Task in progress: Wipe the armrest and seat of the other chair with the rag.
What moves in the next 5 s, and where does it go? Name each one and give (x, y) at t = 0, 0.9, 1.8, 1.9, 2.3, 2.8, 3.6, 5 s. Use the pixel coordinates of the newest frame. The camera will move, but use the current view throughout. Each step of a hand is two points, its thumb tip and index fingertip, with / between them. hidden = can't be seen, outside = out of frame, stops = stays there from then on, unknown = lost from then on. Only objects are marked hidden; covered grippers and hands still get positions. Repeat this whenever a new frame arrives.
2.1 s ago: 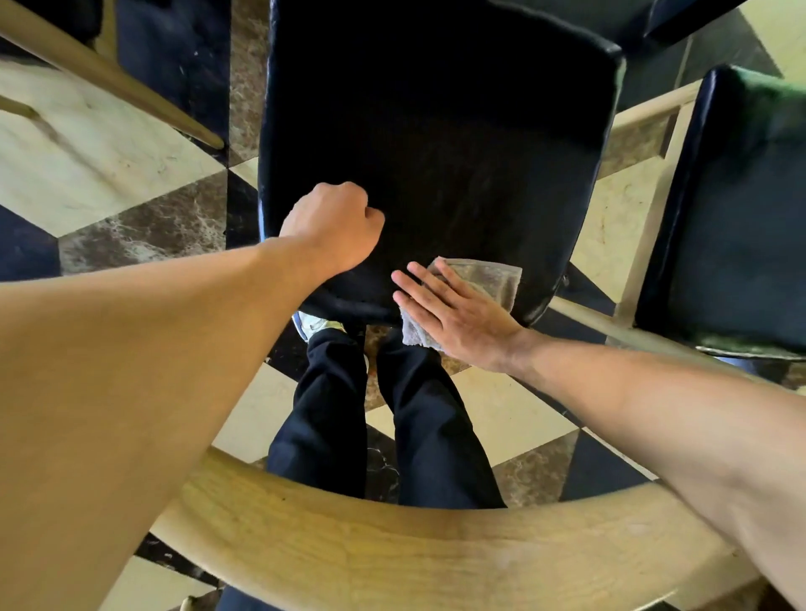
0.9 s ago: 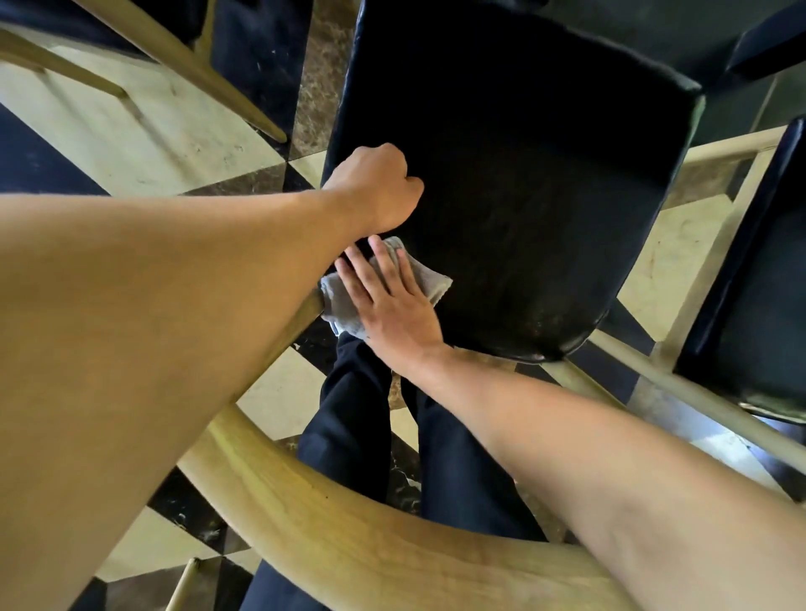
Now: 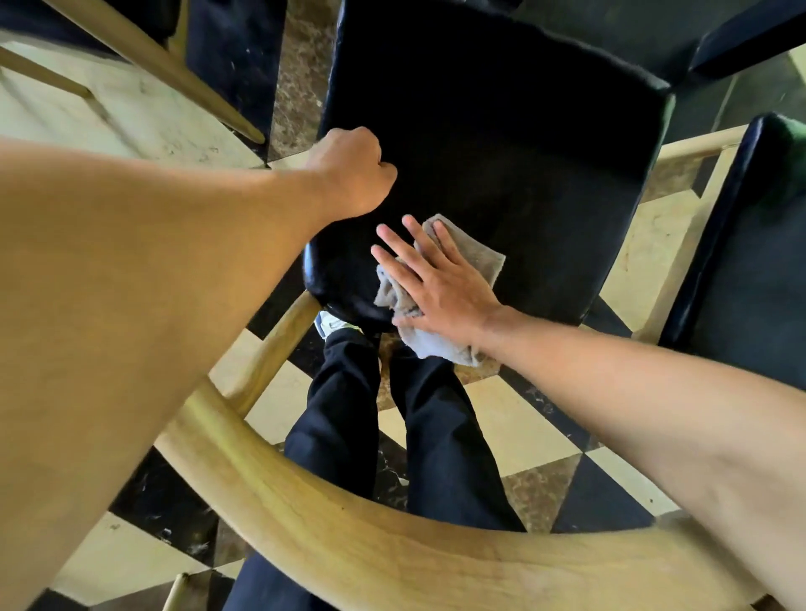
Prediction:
gray rag: (437, 290) (337, 247) (549, 96) (578, 113) (582, 200) (460, 275) (535, 157) (373, 274)
left hand: (383, 160)/(368, 183) (270, 129)/(258, 153) (421, 61)/(401, 87) (455, 74)/(434, 99) (475, 157)/(453, 178) (410, 212)/(396, 223) (336, 146)/(328, 163) (268, 152)/(262, 164)
right hand: (397, 316)/(382, 242) (302, 262)/(288, 234) (592, 48)/(605, 42) (623, 72)/(644, 57) (626, 199)/(641, 206) (451, 274)/(487, 267) (487, 116)/(567, 111) (361, 323)/(328, 275)

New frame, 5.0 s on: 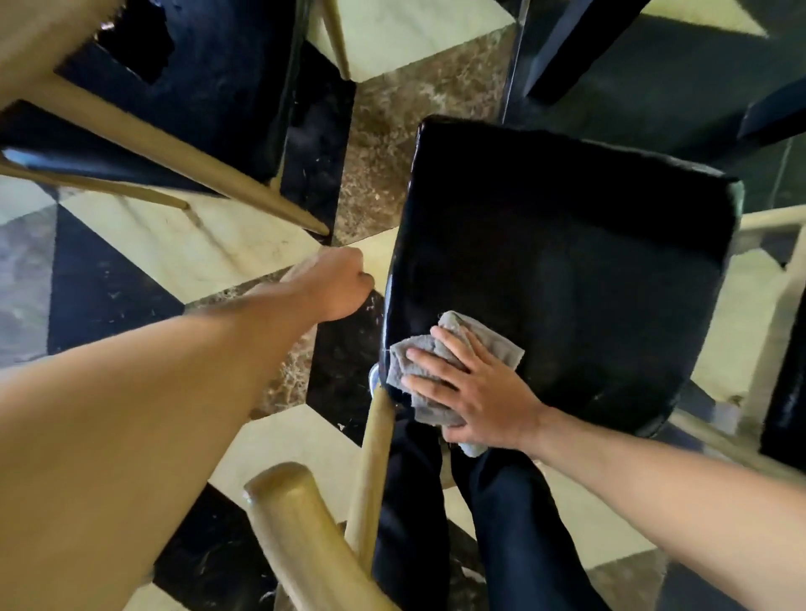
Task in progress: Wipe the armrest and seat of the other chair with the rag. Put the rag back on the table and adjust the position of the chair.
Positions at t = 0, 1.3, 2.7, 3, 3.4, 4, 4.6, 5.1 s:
gray rag: (451, 372) (613, 393) outside hidden hidden hidden outside outside
left hand: (359, 271)/(353, 281) (455, 287)/(439, 303) outside/(794, 303) unknown
right hand: (440, 422)/(407, 374) (615, 443)/(619, 379) outside unknown

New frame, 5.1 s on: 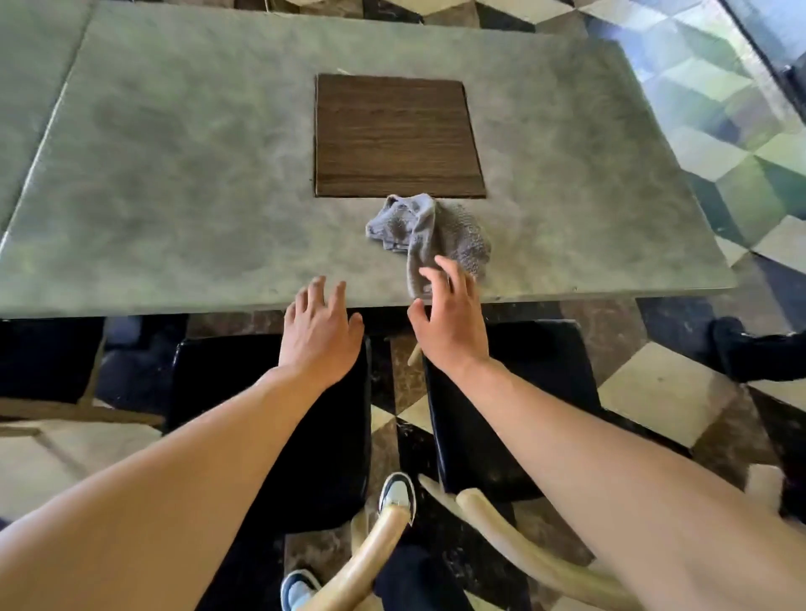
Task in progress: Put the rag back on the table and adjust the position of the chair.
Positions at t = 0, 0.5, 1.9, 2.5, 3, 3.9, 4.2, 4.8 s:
wooden chair with black seat: (277, 435) (277, 435) (280, 427) (280, 369) (276, 355) (268, 349) (255, 330) (292, 346)
left hand: (355, 312)/(338, 280) (183, 571)/(189, 555) (11, 538)/(23, 542) (53, 394)/(58, 396) (74, 340)/(61, 342) (67, 354)/(43, 361) (143, 395)/(118, 389) (584, 471)/(578, 458)
right hand: (418, 302)/(424, 275) (304, 519)/(301, 502) (379, 492)/(389, 508) (367, 376)/(372, 390) (367, 324)/(363, 343) (349, 346)/(372, 355) (389, 409)/(387, 407) (739, 572)/(710, 562)

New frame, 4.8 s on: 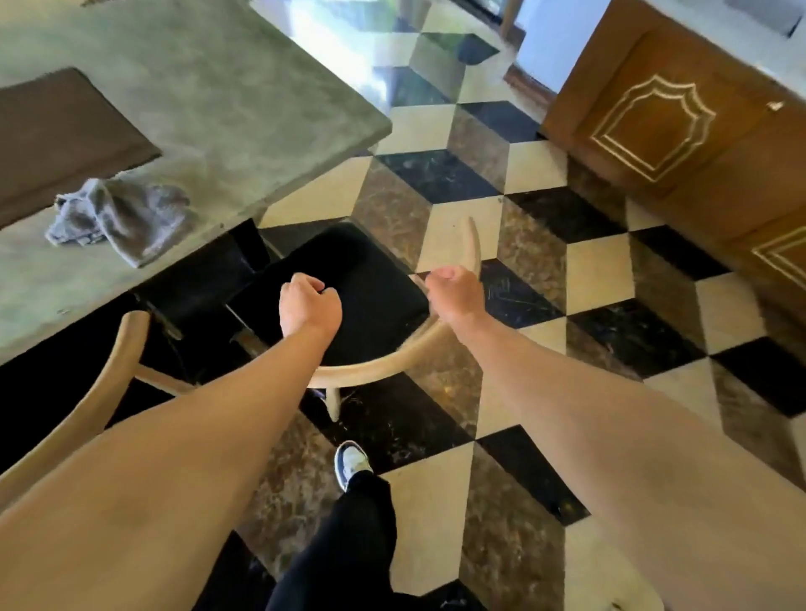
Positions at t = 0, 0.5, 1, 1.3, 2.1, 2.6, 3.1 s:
wooden chair with black seat: (338, 300) (335, 302) (339, 309) (340, 312) (305, 282) (297, 284) (294, 283)
left hand: (324, 289)/(320, 285) (312, 290)/(317, 287) (303, 360)/(296, 389) (298, 360)/(301, 367) (223, 287)/(221, 292) (181, 276)/(196, 285) (164, 275)/(192, 274)
right hand: (434, 279)/(429, 287) (454, 240)/(474, 229) (454, 230)/(473, 225) (454, 226)/(458, 239) (405, 182)/(404, 187) (381, 174)/(378, 181) (371, 159)/(371, 172)

